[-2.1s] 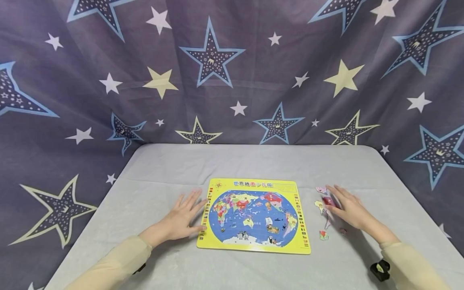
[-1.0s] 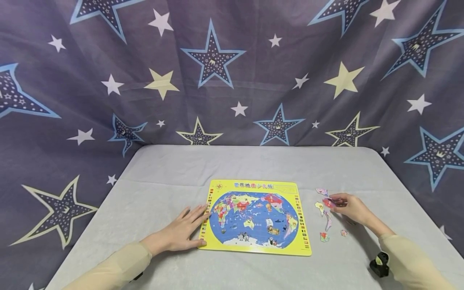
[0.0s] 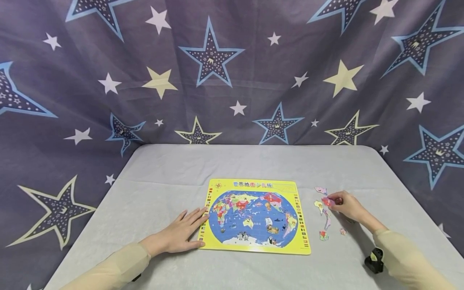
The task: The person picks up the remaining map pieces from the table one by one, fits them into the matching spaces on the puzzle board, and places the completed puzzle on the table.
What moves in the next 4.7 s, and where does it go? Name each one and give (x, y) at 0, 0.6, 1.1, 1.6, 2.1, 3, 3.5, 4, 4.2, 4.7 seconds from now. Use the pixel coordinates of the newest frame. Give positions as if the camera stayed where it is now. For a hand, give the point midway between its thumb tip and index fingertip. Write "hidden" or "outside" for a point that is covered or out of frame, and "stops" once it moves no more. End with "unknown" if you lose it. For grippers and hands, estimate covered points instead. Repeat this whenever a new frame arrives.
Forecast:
red map puzzle piece: (328, 201) (329, 201) (329, 202) (324, 199) (311, 195) (289, 195) (281, 196) (275, 196) stops
right hand: (323, 202) (324, 202) (323, 199) (319, 195) (305, 191) (284, 191) (277, 191) (272, 192) (271, 192) (268, 192)

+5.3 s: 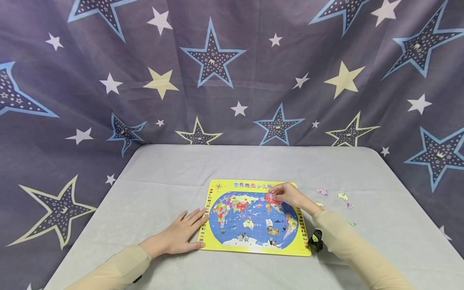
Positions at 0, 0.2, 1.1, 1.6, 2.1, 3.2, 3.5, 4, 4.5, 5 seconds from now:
right hand: (267, 194) (266, 194) (264, 198) (264, 197) (265, 197) (267, 197) (266, 196) (271, 195) (281, 193) (290, 194)

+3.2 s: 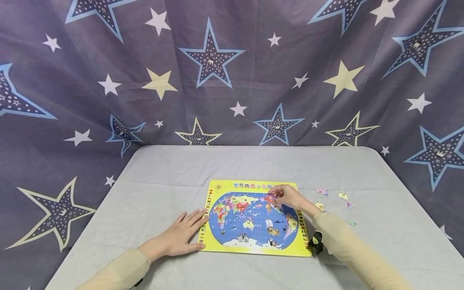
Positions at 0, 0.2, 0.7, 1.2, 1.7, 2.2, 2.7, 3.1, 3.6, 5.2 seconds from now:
right hand: (266, 197) (266, 196) (271, 195) (281, 193) (290, 194) (299, 195) (307, 195) (314, 194) stops

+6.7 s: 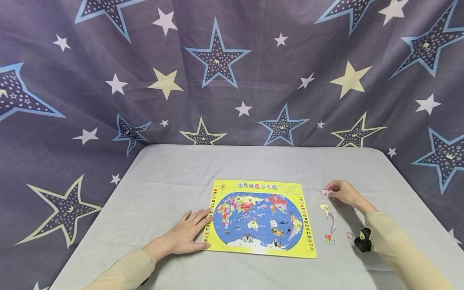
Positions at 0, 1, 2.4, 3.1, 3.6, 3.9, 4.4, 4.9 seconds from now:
pink map puzzle piece: (326, 193) (318, 193) (297, 197) (287, 201) (282, 204) stops
right hand: (321, 192) (314, 190) (293, 195) (285, 198) (280, 201) stops

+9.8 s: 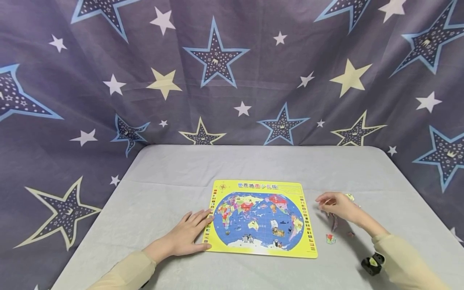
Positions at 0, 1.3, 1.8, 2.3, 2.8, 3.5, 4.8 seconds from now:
right hand: (312, 203) (340, 212) (349, 217) (352, 222) stops

